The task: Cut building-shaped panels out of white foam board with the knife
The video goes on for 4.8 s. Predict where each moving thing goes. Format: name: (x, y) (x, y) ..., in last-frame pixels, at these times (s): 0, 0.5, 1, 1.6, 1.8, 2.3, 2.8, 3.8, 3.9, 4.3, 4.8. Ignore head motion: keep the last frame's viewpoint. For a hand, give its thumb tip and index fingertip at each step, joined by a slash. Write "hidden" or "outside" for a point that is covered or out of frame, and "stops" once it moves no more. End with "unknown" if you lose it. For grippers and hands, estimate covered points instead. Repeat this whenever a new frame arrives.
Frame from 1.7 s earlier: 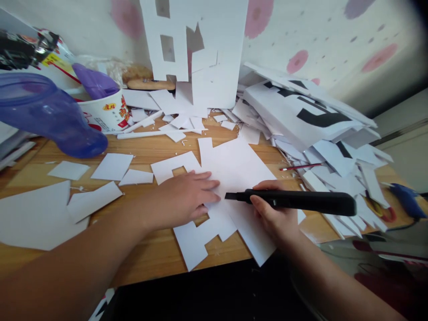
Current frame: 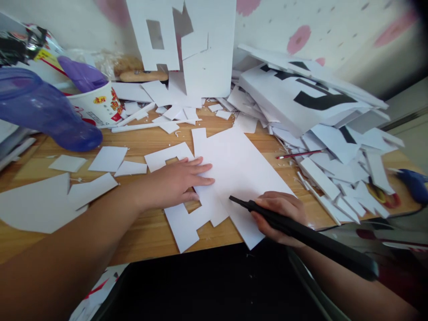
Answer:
black utility knife: (300, 233) (343, 274) (309, 210) (281, 158) (273, 157) (271, 157) (267, 153) (275, 150) (276, 149) (278, 146) (279, 141)
left hand: (198, 196)/(213, 183) (199, 195)/(212, 182) (199, 198)/(212, 182) (211, 228)/(228, 200) (210, 225)/(229, 199) (211, 221)/(229, 199) (208, 217)/(228, 201) (214, 222)/(229, 201) (214, 222)/(229, 201) (215, 220)/(231, 200) (213, 217)/(230, 200)
right hand: (255, 211)/(255, 208) (287, 242)/(288, 232) unknown

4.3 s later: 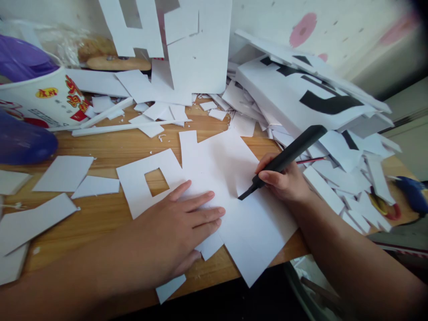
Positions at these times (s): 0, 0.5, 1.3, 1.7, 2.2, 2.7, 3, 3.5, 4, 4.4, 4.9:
black utility knife: (284, 159) (285, 153) (280, 143) (279, 141) (332, 166) (346, 205) (325, 215) (320, 213) (320, 214) (319, 225) (321, 235)
left hand: (207, 252)/(226, 225) (204, 248)/(226, 224) (198, 241)/(224, 223) (195, 241)/(223, 224) (203, 237)/(222, 228) (234, 204)/(243, 193) (236, 202)/(244, 189) (237, 202)/(245, 188) (236, 202)/(244, 189) (236, 203)/(245, 190) (236, 210)/(243, 187)
right hand: (254, 176)/(257, 176) (258, 168)/(259, 168) (257, 156)/(258, 157) (257, 153)/(259, 153) (274, 179)/(285, 172) (293, 189)/(299, 180) (279, 197)/(279, 188) (271, 196)/(274, 186) (272, 196)/(274, 186) (276, 201)/(276, 195) (280, 209)/(279, 202)

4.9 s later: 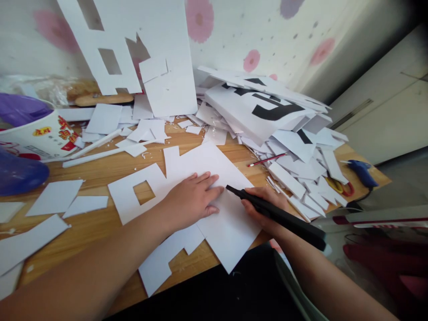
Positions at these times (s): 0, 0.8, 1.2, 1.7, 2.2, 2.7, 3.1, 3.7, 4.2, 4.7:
black utility knife: (276, 214) (287, 215) (293, 225) (286, 237) (280, 257) (257, 263) (253, 269) (245, 286) (251, 295) (304, 224)
left hand: (216, 209)/(221, 189) (219, 210)/(224, 187) (221, 223)/(224, 187) (225, 226)/(230, 192) (226, 230)/(230, 193) (226, 239)/(231, 193) (226, 234)/(231, 193) (225, 233)/(227, 189) (227, 235)/(226, 188) (223, 237)/(226, 191)
right hand: (246, 200)/(245, 195) (254, 203)/(252, 197) (256, 208)/(256, 202) (246, 216)/(249, 207) (244, 220)/(247, 214) (235, 220)/(241, 221) (228, 223)/(239, 226) (223, 232)/(232, 237) (224, 239)/(234, 243) (255, 221)/(254, 204)

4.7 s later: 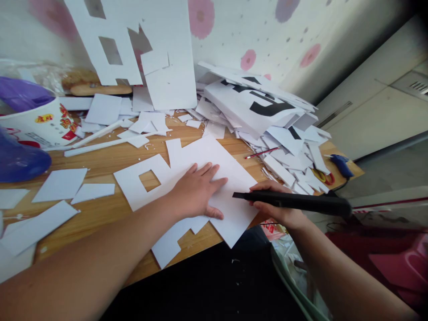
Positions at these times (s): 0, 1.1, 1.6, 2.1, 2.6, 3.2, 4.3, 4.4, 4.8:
black utility knife: (294, 202) (288, 203) (289, 210) (305, 222) (316, 232) (322, 236) (308, 198) (308, 201) (300, 205)
white foam board with window cutouts: (198, 185) (198, 185) (198, 185) (198, 185) (198, 185) (198, 185) (201, 191) (199, 193) (187, 185)
right hand: (254, 202)/(252, 189) (247, 203)/(243, 196) (250, 204)/(246, 198) (264, 215)/(260, 206) (275, 221)/(270, 211) (278, 224)/(274, 215) (275, 192)/(271, 189) (272, 195)/(268, 191) (266, 202)/(261, 199)

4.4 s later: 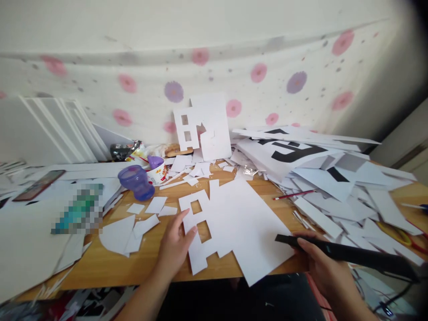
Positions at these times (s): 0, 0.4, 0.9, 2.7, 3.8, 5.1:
black utility knife: (344, 252) (327, 252) (284, 227) hidden (268, 222) (269, 226)
white foam board with window cutouts: (229, 222) (221, 214) (217, 202) stops
left hand: (192, 224)/(189, 210) (176, 190)/(178, 188) (219, 242)/(230, 210) (230, 249)/(236, 213) (211, 232)/(223, 237) (235, 254)/(236, 212)
right hand: (297, 237)/(296, 233) (287, 241)/(286, 239) (248, 233)/(247, 226) unknown

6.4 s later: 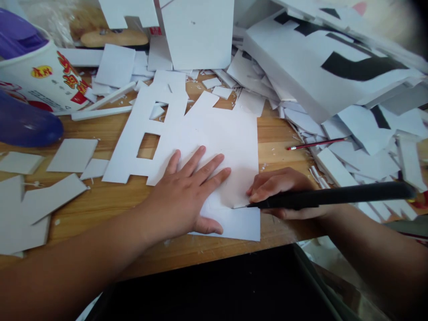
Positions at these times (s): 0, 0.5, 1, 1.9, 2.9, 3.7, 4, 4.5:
black utility knife: (324, 196) (317, 170) (309, 151) (292, 133) (357, 217) (299, 217) (299, 218) (300, 221)
left hand: (223, 231)/(227, 171) (222, 233)/(226, 171) (223, 234)/(227, 171) (223, 232)/(227, 172) (214, 223)/(225, 175) (218, 232)/(225, 170) stops
right hand: (276, 219)/(255, 206) (283, 205)/(260, 198) (281, 194)/(259, 192) (280, 175)/(256, 176) (286, 200)/(281, 189) (233, 219)/(229, 207) (234, 221)/(228, 208) (238, 223)/(231, 213)

